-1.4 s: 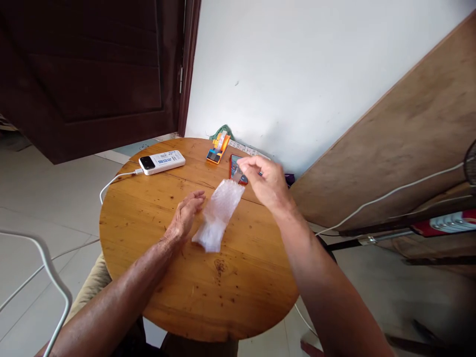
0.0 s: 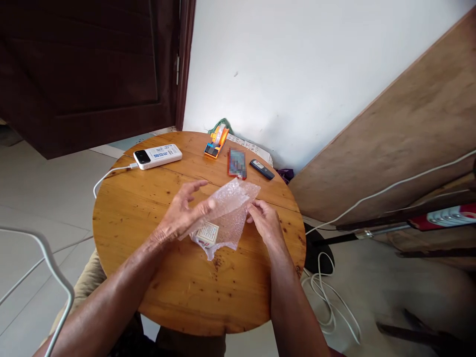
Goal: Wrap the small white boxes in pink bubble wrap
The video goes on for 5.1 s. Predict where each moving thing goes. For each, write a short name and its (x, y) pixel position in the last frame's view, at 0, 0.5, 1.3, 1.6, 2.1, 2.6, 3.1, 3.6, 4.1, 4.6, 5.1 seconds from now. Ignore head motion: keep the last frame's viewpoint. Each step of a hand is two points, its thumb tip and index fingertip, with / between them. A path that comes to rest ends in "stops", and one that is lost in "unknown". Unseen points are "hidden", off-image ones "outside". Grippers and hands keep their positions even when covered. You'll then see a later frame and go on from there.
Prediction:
pink bubble wrap sheet: (225, 213) (218, 207) (218, 205) (217, 215) (220, 215) (219, 209) (218, 212) (216, 218) (221, 217) (217, 216) (215, 216)
small white box with red logo: (208, 233) (208, 233) (214, 228) (273, 219) (278, 224) stops
left hand: (215, 200)/(208, 183) (188, 196)/(188, 185) (200, 222)/(214, 218) (206, 224)/(215, 220) (216, 230)/(222, 215) (213, 235)/(218, 211) (207, 236)/(213, 216) (207, 244)/(215, 217) (218, 227)/(224, 217) (217, 202)/(211, 188) (212, 203)/(209, 194)
right hand: (248, 204)/(247, 206) (243, 202)/(244, 195) (216, 237)/(209, 213) (268, 224)/(273, 210) (241, 218)/(229, 209) (228, 204)/(216, 195) (228, 202)/(230, 195) (219, 206)/(216, 194) (229, 201)/(226, 192) stops

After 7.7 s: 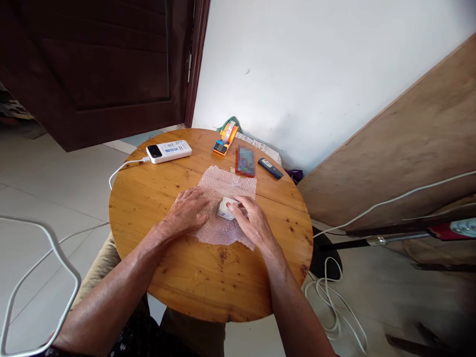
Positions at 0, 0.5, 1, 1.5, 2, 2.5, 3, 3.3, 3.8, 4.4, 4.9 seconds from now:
pink bubble wrap sheet: (223, 205) (223, 207) (222, 209) (221, 208) (221, 203) (227, 198) (226, 196) (227, 198) (230, 200) (230, 203) (224, 195)
left hand: (204, 213)/(209, 204) (205, 214)/(209, 205) (204, 214)/(210, 205) (208, 221)/(215, 205) (198, 232)/(204, 235) (215, 200)/(215, 203) (222, 202)/(216, 203) stops
right hand: (231, 205)/(229, 199) (225, 217)/(224, 199) (228, 217)/(224, 198) (227, 218)/(224, 198) (228, 219)/(225, 197) (238, 210)/(235, 196) (238, 205)/(238, 208) (237, 207)/(238, 209) (238, 208)/(239, 210) (237, 209)/(239, 212) (228, 212)/(225, 214)

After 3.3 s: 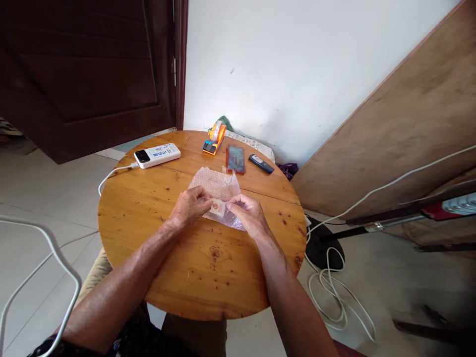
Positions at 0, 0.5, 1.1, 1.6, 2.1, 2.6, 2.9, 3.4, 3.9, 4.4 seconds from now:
left hand: (209, 201)/(206, 203) (208, 203)/(205, 204) (209, 202)/(206, 204) (209, 202)/(207, 203) (208, 203)/(207, 204) (210, 202)/(207, 202) (193, 201)/(196, 193) (184, 201)/(179, 200) (191, 204)/(182, 210) (210, 205)/(205, 208)
right hand: (227, 204)/(228, 206) (228, 205)/(230, 207) (227, 206)/(230, 209) (218, 210)/(215, 212) (242, 199)/(235, 192) (215, 212)/(207, 212) (208, 219)/(203, 210) (207, 216)/(204, 212) (206, 216)/(204, 211) (209, 218)/(207, 201)

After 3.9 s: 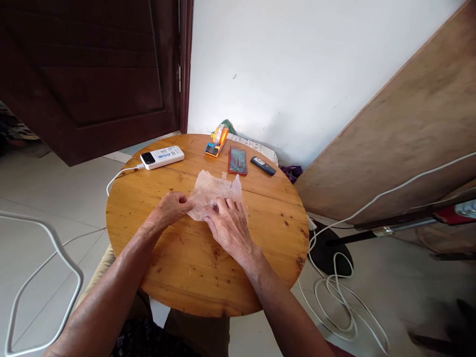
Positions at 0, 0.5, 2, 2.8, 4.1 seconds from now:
pink bubble wrap sheet: (216, 193) (224, 192) (230, 203) (229, 202) (221, 193)
left hand: (194, 204)/(185, 210) (212, 205)/(207, 208) (216, 216)/(219, 221) (219, 215)/(220, 221) (219, 208)/(215, 211)
right hand: (208, 215)/(206, 211) (211, 218)/(209, 201) (242, 204)/(240, 196) (236, 217)/(241, 198) (220, 219)/(224, 194)

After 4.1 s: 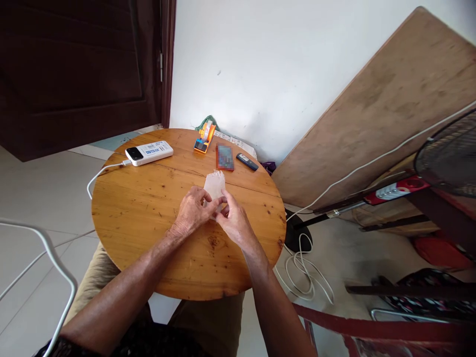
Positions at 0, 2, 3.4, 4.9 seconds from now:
pink bubble wrap sheet: (215, 188) (215, 191) (215, 195) (214, 208)
left hand: (214, 202)/(210, 206) (214, 208)/(222, 208) (210, 206)/(206, 188) (212, 207)/(208, 208)
right hand: (214, 212)/(217, 189) (216, 182)/(218, 182) (225, 193)/(227, 195) (221, 205)/(222, 206)

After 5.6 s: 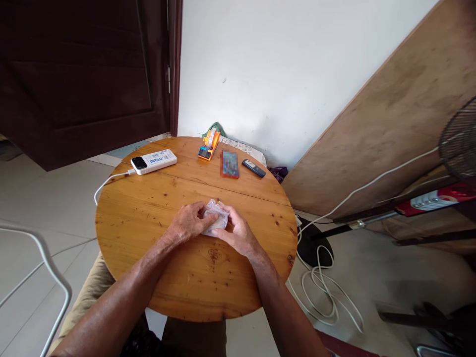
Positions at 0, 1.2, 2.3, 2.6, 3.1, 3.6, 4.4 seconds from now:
left hand: (214, 214)/(208, 217) (213, 224)/(214, 197) (212, 221)/(212, 213) (213, 222)/(211, 215) (214, 220)/(212, 205) (214, 217)/(210, 194) (210, 209)/(208, 194)
right hand: (213, 231)/(216, 207) (223, 201)/(221, 208) (223, 200)/(224, 206) (223, 199)/(224, 203) (222, 201)/(221, 204) (221, 204)/(217, 206) (219, 206)/(212, 208)

